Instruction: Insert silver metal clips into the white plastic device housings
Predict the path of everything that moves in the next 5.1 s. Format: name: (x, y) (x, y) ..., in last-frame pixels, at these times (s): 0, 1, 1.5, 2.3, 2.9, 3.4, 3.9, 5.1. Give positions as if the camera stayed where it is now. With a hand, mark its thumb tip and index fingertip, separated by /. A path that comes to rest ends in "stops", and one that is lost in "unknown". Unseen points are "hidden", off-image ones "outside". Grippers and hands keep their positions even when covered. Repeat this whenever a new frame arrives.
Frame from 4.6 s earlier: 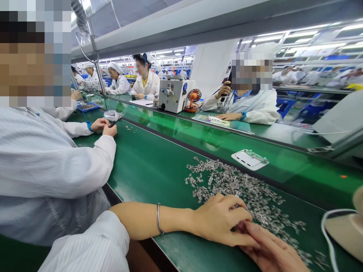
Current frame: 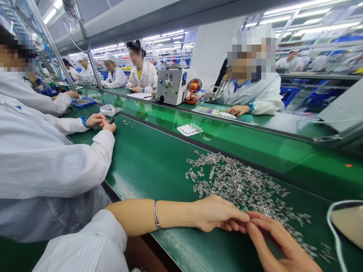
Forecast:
left hand: (257, 222)/(245, 222) (251, 222)/(246, 223) (252, 224)/(245, 224) (250, 225)/(243, 223) (249, 226)/(243, 225) (243, 215)/(239, 216) (251, 220)/(242, 221) (251, 217)/(240, 217)
right hand: (247, 226)/(245, 223) (253, 225)/(252, 227) (255, 226)/(252, 226) (247, 224)/(242, 217) (245, 229)/(246, 225) (250, 227)/(249, 230) (249, 227)/(246, 225) (244, 229)/(244, 224)

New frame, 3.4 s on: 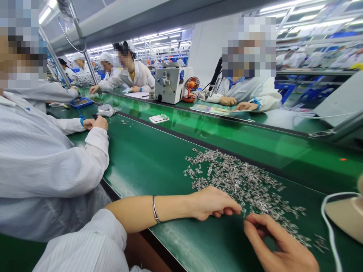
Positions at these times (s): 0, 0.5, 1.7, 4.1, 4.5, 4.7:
left hand: (241, 210)/(236, 211) (248, 215)/(239, 216) (248, 212)/(237, 212) (240, 206)/(237, 211) stops
right hand: (247, 222)/(246, 225) (246, 222)/(243, 219) stops

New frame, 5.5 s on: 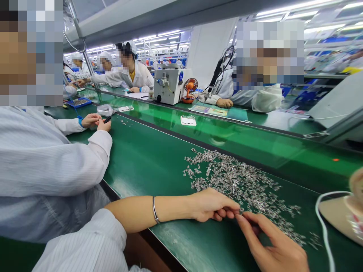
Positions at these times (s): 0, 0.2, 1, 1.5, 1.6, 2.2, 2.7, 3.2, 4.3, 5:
clear plastic bag of metal clips: hidden hidden hidden (360, 235) (360, 235) (360, 235) (360, 235) (360, 235) hidden outside
small bunch of silver metal clips: (240, 211) (241, 211) (241, 211) (232, 203) (229, 197) (221, 191) hidden hidden hidden hidden
left hand: (240, 208)/(236, 212) (240, 207)/(236, 211) (240, 208)/(236, 211) (234, 200)/(231, 204) (231, 195)/(229, 200) (228, 193)/(233, 192) (233, 210)/(233, 185) (225, 192)/(223, 170) (228, 196)/(228, 177) unknown
right hand: (242, 216)/(239, 218) (241, 216)/(239, 217) (243, 217)/(241, 220) (249, 214)/(250, 218) (252, 213)/(252, 217) (268, 210)/(271, 219) (251, 203)/(255, 192) (244, 199)/(248, 185) unknown

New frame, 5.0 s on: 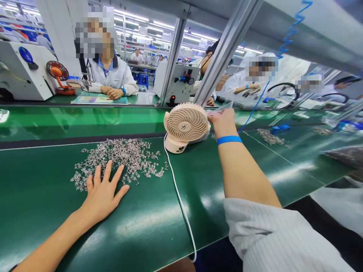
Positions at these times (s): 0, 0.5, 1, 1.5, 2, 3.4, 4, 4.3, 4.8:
clear plastic bag of metal clips: (210, 139) (196, 143) stops
small silver metal clips: hidden hidden hidden hidden hidden (131, 187) (125, 193) (127, 186) (128, 187)

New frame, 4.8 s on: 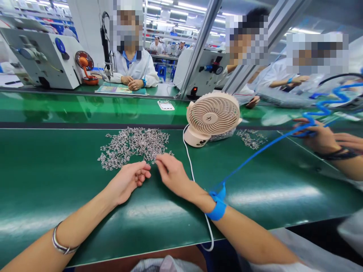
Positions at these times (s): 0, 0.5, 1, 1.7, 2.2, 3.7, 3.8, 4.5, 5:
left hand: (148, 163)/(149, 169) (154, 171)/(148, 176) (153, 169)/(147, 176) (155, 171)/(148, 177) (152, 169)/(147, 176) (151, 168)/(147, 174) (151, 169)/(147, 174) (148, 169)/(144, 175) (152, 167)/(146, 175)
right hand: (160, 160)/(156, 163) (154, 170)/(148, 172) (153, 169)/(152, 175) (153, 169)/(152, 177) (153, 170)/(152, 177) (169, 149)/(165, 145) (174, 144)/(173, 137) (176, 148)/(184, 140) (153, 168)/(149, 167)

